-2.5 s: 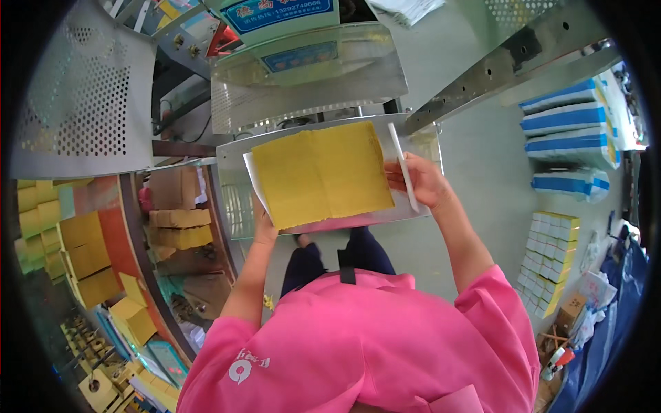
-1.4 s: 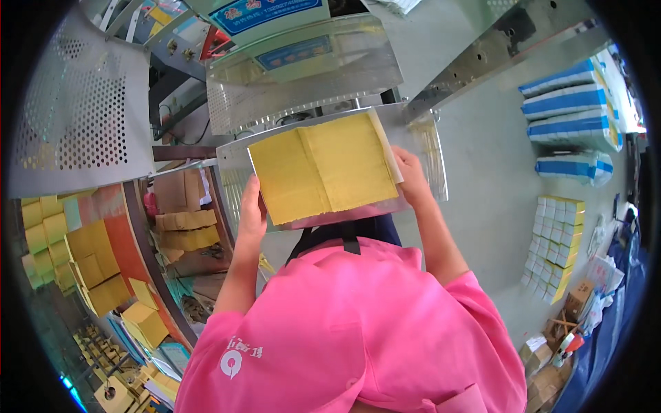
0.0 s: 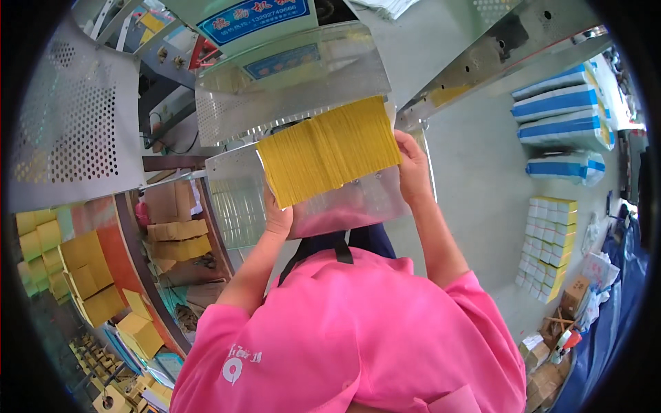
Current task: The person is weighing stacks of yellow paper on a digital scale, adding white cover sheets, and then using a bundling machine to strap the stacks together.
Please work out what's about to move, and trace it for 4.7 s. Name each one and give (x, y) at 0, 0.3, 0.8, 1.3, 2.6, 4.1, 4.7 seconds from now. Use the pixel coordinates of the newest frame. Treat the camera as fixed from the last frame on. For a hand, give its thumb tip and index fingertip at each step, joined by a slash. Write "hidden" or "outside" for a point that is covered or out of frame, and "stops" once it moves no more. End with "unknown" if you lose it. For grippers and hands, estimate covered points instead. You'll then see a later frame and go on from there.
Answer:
yellow paper stack: (328, 151) (353, 137) (337, 142) (356, 136) (335, 158) (328, 116) (331, 112)
left hand: (281, 182)/(277, 169) (296, 162)/(296, 148) (287, 165)/(290, 148) (289, 164)/(297, 153) (267, 161)/(282, 165) (281, 123)/(279, 110) (288, 117)/(293, 109)
right hand: (391, 146)/(387, 133) (435, 144)/(434, 130) (323, 152)/(327, 96) (313, 153)/(308, 110) (398, 137)/(387, 139) (382, 97)/(370, 91) (382, 97)/(366, 93)

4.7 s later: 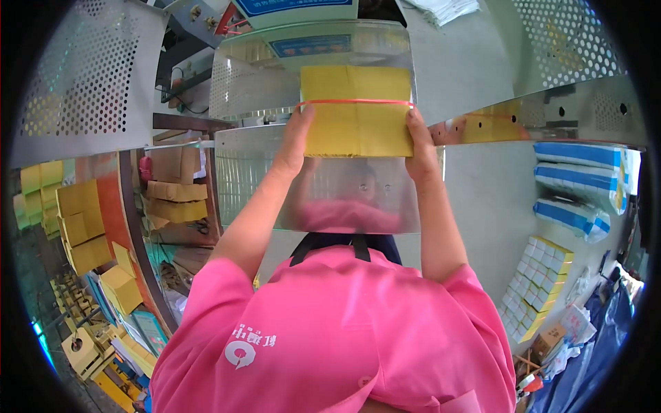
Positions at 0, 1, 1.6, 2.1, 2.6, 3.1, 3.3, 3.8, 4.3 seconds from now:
yellow paper stack: (356, 112) (350, 142) (319, 165) (406, 301) (479, 333) (547, 304) (556, 288) (565, 271) (564, 267)
left hand: (310, 108)/(317, 99) (267, 141)/(278, 143) (279, 139)/(299, 141) (419, 272)/(423, 273) (505, 313)/(497, 316) (567, 279)/(560, 285) (568, 265)/(565, 273) (564, 255)/(563, 259) (561, 253)/(561, 254)
right hand: (413, 110)/(397, 100) (424, 146)/(421, 153) (386, 167)/(375, 161) (426, 315)/(429, 300) (477, 352)/(479, 337) (545, 323)/(546, 313) (561, 302)/(559, 294) (576, 270)/(571, 265) (575, 262)/(570, 258)

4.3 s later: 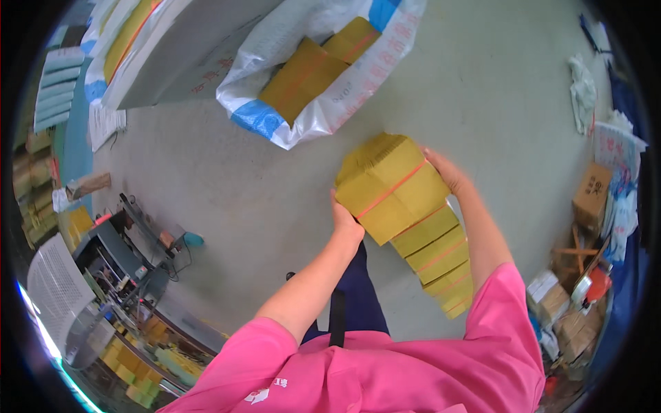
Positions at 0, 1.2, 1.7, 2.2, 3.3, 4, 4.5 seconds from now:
left hand: (330, 190)/(352, 180) (240, 359)/(244, 352) (264, 368)/(271, 363) (208, 382)/(210, 379) (171, 389)/(173, 391) stops
right hand: (421, 150)/(409, 149) (254, 274)/(251, 268) (183, 303)/(185, 301) (181, 333)/(183, 330) (165, 389)/(165, 389) stops

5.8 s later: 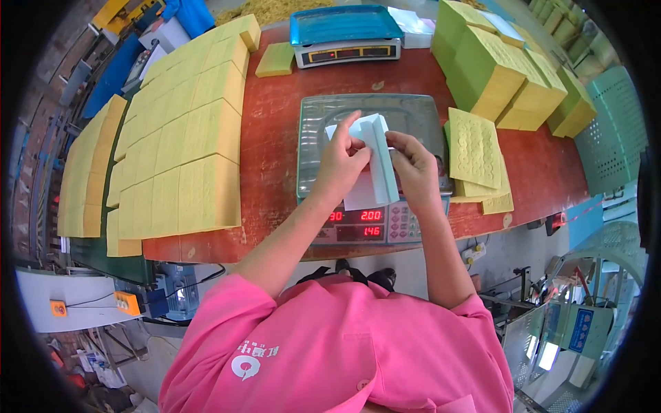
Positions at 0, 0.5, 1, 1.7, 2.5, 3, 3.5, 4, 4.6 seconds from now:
white cover sheet: (362, 170) (361, 175) (359, 176) (359, 177) (358, 171) (353, 166) (401, 107) (555, 63) (532, 63)
white cover sheet: (382, 160) (375, 167) (383, 160) (376, 162) (381, 159) (381, 155) (534, 166) (538, 159) (537, 161)
left hand: (372, 146)/(366, 130) (376, 144)/(369, 144) (370, 147)/(369, 149) (370, 148)/(371, 148) (372, 147)/(370, 150) (351, 153)/(356, 149) (384, 109)/(392, 100) (550, 48)/(541, 36) (530, 48)/(527, 41)
right hand: (393, 154)/(389, 137) (385, 159)/(383, 139) (397, 154)/(397, 134) (396, 157)/(398, 133) (395, 157)/(395, 138) (382, 166)/(389, 168) (548, 175)/(544, 188) (548, 167)/(547, 172) (546, 167)/(546, 168)

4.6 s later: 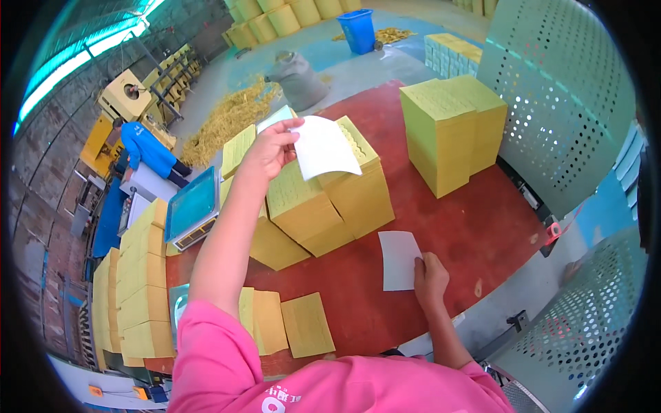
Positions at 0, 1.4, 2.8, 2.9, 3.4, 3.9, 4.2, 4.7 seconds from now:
yellow paper stack: (354, 184) (354, 184) (387, 275) (370, 312) (369, 362) outside outside outside
white cover sheet: (324, 148) (339, 148) (390, 268) (374, 314) (359, 355) outside hidden hidden
white cover sheet: (400, 260) (399, 262) (426, 231) (418, 289) (400, 355) outside outside outside
left hand: (301, 136)/(305, 122) (315, 148)/(317, 136) (392, 270)/(397, 238) (372, 318)/(385, 286) (347, 351)/(374, 334) outside outside outside
right hand: (422, 260)/(422, 261) (421, 261)/(422, 262) (423, 255)/(411, 248) (419, 294)/(411, 287) (396, 366)/(392, 357) outside unknown

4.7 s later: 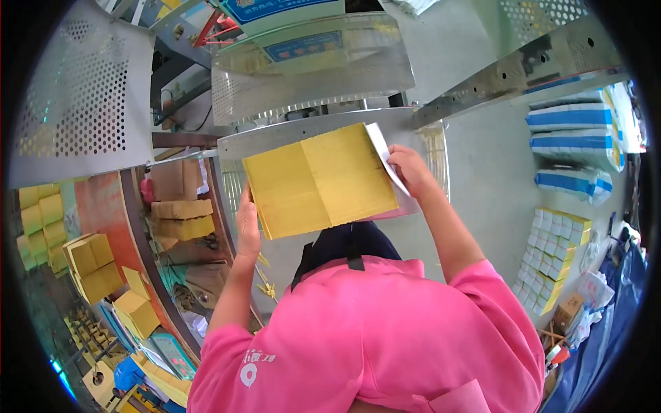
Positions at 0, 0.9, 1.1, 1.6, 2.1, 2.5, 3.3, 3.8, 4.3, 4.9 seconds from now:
yellow paper stack: (319, 182) (319, 181) (317, 182) (322, 183) (323, 174) (343, 157) (342, 172) (340, 173) (348, 104) (346, 106)
left hand: (251, 204)/(251, 183) (258, 202)/(255, 179) (257, 203)/(253, 181) (257, 185)/(267, 180) (257, 180)/(270, 170) (286, 185)/(287, 167) (272, 157)/(290, 167) (274, 179)/(291, 169) (286, 106)/(301, 94) (295, 113)/(298, 100)
right hand: (390, 162)/(378, 156) (387, 152)/(374, 151) (378, 154)/(368, 150) (390, 152)/(375, 153) (386, 153)/(375, 145) (404, 153)/(399, 134) (402, 140)/(393, 145) (406, 152)/(393, 140) (412, 92)/(397, 81) (406, 93)/(392, 83)

